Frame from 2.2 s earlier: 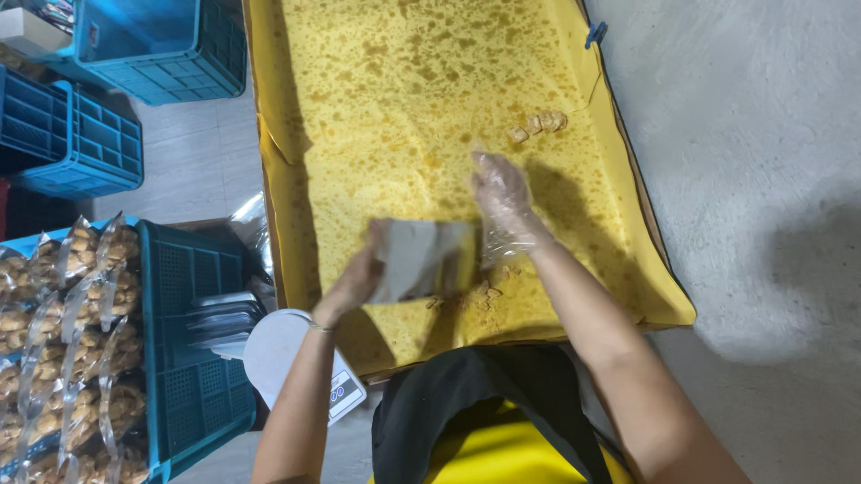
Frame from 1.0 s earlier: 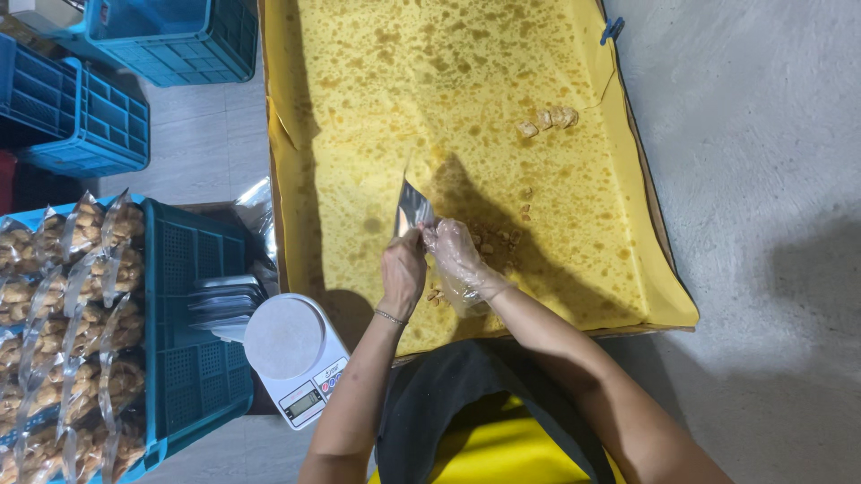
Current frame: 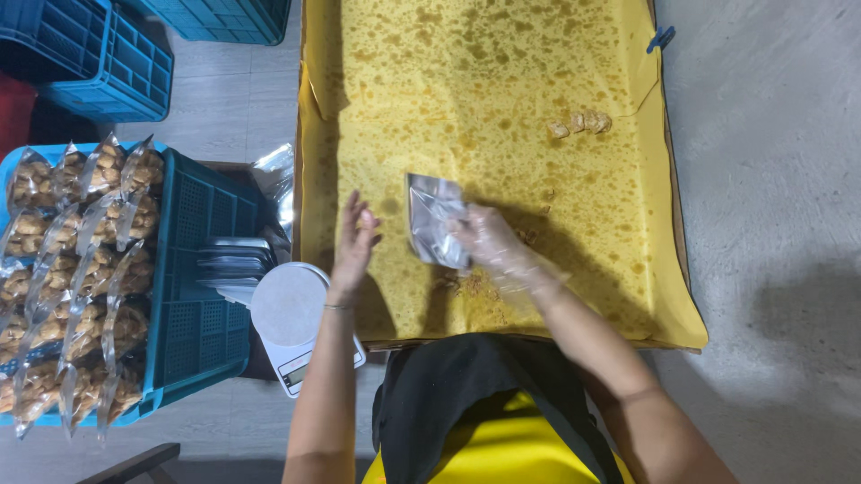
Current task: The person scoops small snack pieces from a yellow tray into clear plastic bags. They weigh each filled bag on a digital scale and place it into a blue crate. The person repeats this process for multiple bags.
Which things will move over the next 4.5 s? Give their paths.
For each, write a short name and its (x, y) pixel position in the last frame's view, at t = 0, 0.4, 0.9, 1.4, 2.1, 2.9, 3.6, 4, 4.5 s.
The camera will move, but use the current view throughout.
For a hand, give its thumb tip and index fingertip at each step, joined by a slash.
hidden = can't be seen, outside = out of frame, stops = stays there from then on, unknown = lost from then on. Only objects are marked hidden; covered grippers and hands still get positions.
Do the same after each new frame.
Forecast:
silver and clear stand-up pouch: (437, 222) (457, 222) (443, 203) (460, 203) (366, 190) (370, 203) (393, 202) (413, 196) (379, 196)
left hand: (373, 218)/(361, 193) (394, 218)/(391, 214) (387, 195)/(378, 180) (388, 200)/(392, 201) (347, 207)/(356, 167) (355, 220)/(362, 185) (380, 225)/(385, 186) (410, 213)/(401, 175) (374, 210)/(360, 175)
right hand: (453, 224)/(450, 226) (515, 220)/(505, 211) (561, 270)/(499, 210) (509, 200)/(492, 210) (523, 216)/(523, 197) (487, 227)/(483, 198) (449, 194)/(441, 189) (464, 142)/(432, 139) (485, 242)/(478, 235)

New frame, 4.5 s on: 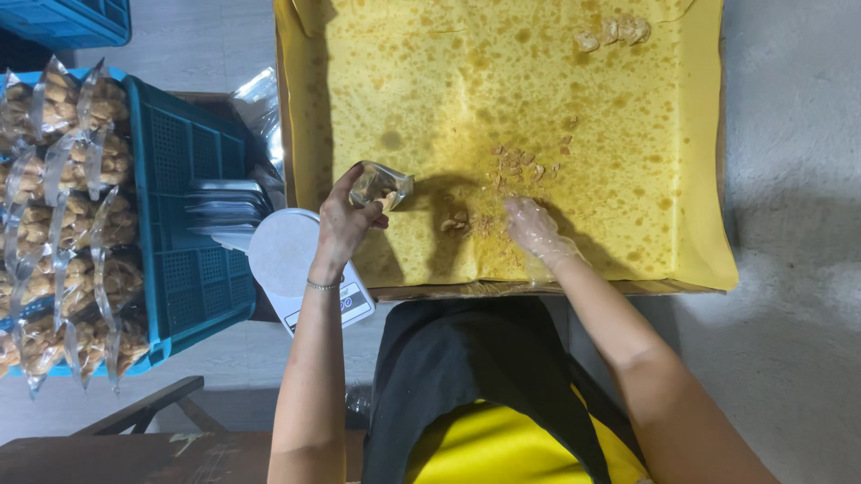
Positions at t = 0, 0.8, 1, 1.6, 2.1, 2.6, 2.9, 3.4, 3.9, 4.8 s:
silver and clear stand-up pouch: (381, 188) (373, 197) (369, 193) (383, 193) (350, 193) (364, 184) stops
thin translucent plastic bag: hidden hidden hidden hidden hidden hidden (285, 185) (305, 173) (277, 85) (453, 60)
handful of small snack pieces: (455, 223) (453, 224) (458, 216) (387, 198) (343, 202) hidden hidden hidden hidden hidden
left hand: (377, 206)/(357, 166) (373, 215)/(348, 176) (375, 213)/(349, 175) (378, 217)/(361, 172) (347, 202)/(338, 177) (202, 150)/(194, 142) (271, 160)/(257, 153) (295, 163)/(293, 160) (248, 52)/(247, 36) (404, 84)/(403, 31)
right hand: (510, 217)/(501, 206) (462, 230)/(463, 234) (454, 230)/(456, 236) (379, 180)/(364, 162) (423, 178)/(415, 172) (434, 162)/(420, 144) (495, 169)/(500, 154) (509, 187)/(511, 178) (362, 81)/(379, 41) (605, 115)/(636, 79)

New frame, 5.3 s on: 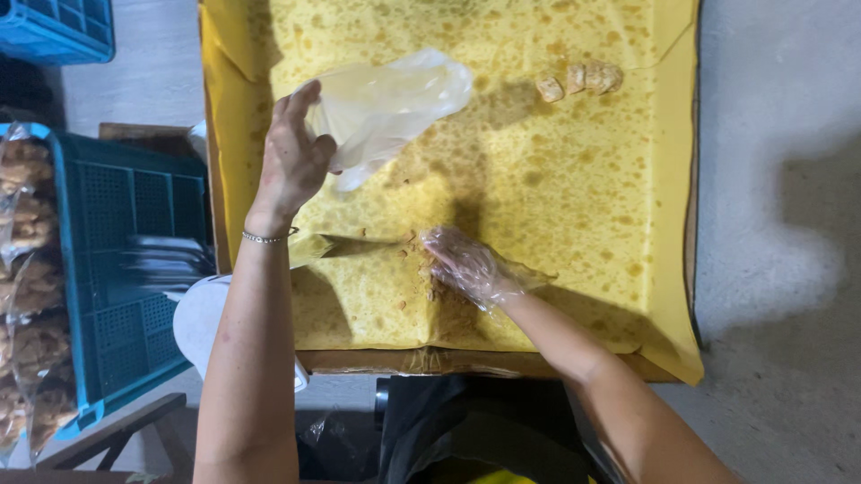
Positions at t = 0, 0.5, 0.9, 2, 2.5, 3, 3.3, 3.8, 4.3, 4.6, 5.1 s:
thin translucent plastic bag: (386, 112) (422, 90) (413, 110) (413, 136) (408, 163) (403, 154) stops
pile of snack crumbs: (444, 276) (444, 258) (438, 238) (384, 144) (382, 145) (379, 147) (375, 149) (373, 147) (378, 150) stops
left hand: (321, 148)/(311, 92) (357, 115)/(355, 46) (354, 135)/(355, 78) (342, 162)/(344, 115) (353, 203)/(346, 136) (358, 190)/(335, 122) (353, 192)/(328, 122) (353, 192)/(327, 124) (352, 197)/(329, 127) (357, 199)/(336, 127) (362, 201)/(343, 126)
right hand: (435, 257)/(427, 232) (384, 219)/(366, 196) (466, 245)/(460, 220) (402, 244)/(404, 253) (377, 149)/(361, 136) (448, 309)/(441, 249) (377, 262)/(387, 213) (419, 226)/(427, 185) (387, 257)/(383, 244) (396, 255)/(397, 251) (431, 207)/(429, 222)

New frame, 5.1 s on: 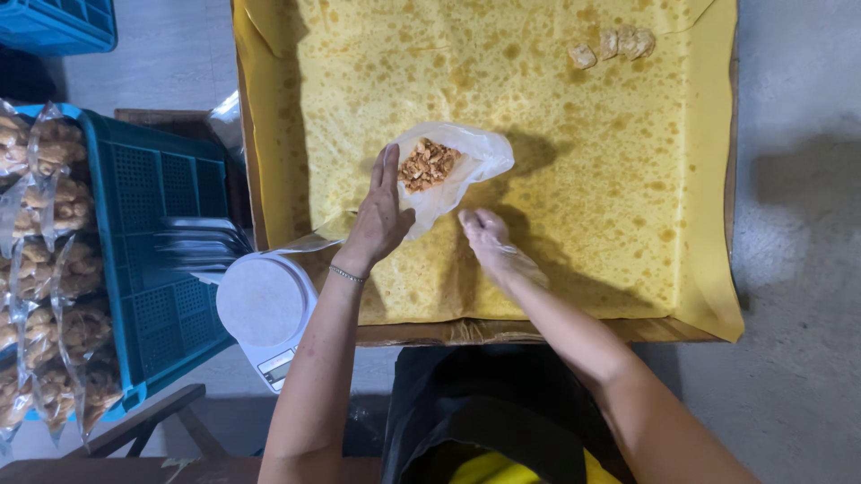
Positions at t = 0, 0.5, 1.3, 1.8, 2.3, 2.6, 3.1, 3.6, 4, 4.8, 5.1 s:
thin translucent plastic bag: (444, 169) (436, 172) (443, 171) (455, 173) (447, 177) (363, 180) (172, 224) (274, 259) (264, 244) (207, 289) (207, 289)
handful of large golden snack pieces: (612, 47) (612, 47) (612, 47) (612, 47) (612, 47) (612, 47) (612, 47) (612, 47) (612, 47) (579, 141) (571, 127)
pile of snack crumbs: (428, 164) (416, 169) (425, 170) (420, 184) (426, 193) (326, 217) (137, 262) hidden hidden hidden hidden
left hand: (407, 215)/(389, 142) (408, 216)/(376, 151) (407, 218)/(384, 154) (414, 226)/(398, 164) (416, 219)/(397, 159) (349, 186)/(314, 139) (145, 284)/(101, 237) (250, 281)/(225, 258) (211, 246)/(214, 256) (452, 202)/(433, 177) (456, 190)/(432, 169)
right hand: (469, 218)/(468, 232) (455, 186)/(447, 172) (476, 279)/(464, 266) (437, 197)/(427, 167) (461, 165)/(467, 131) (301, 157)/(291, 142) (91, 203)/(90, 185) (217, 249)/(213, 242) (214, 215)/(213, 197) (564, 158)/(610, 112) (538, 152)/(557, 123)

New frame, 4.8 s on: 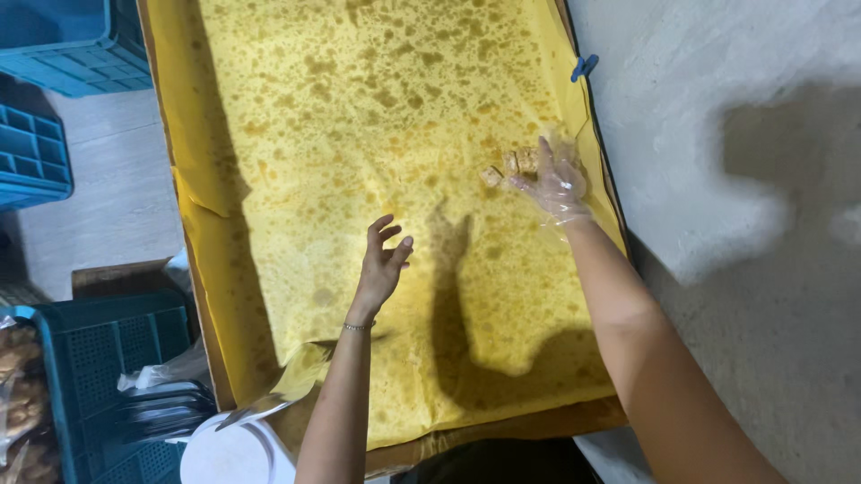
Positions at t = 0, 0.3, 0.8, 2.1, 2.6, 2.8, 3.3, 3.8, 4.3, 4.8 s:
handful of large golden snack pieces: (519, 165) (512, 151) (436, 225) outside outside outside outside outside outside hidden
left hand: (408, 240)/(388, 217) (411, 228)/(386, 209) (379, 238)/(373, 225) outside outside outside outside outside outside outside
right hand: (509, 182)/(543, 136) (486, 177)/(499, 149) (453, 200)/(435, 195) outside outside outside outside outside outside outside

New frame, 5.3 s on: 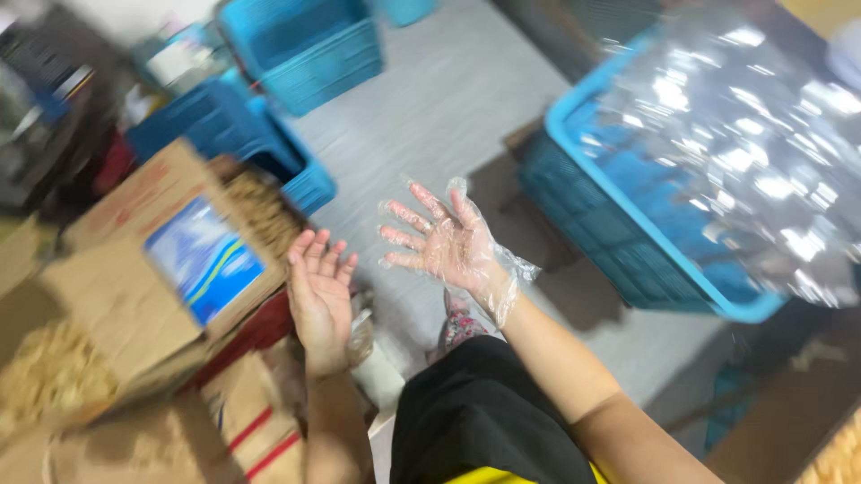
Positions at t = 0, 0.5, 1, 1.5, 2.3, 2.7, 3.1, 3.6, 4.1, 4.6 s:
left hand: (288, 257)/(308, 231) (692, 284)/(705, 268) outside outside outside outside outside outside (756, 109)/(729, 99) (667, 146)/(638, 149)
right hand: (460, 186)/(409, 184) outside/(806, 313) outside outside outside outside outside outside outside (716, 140)/(703, 127)

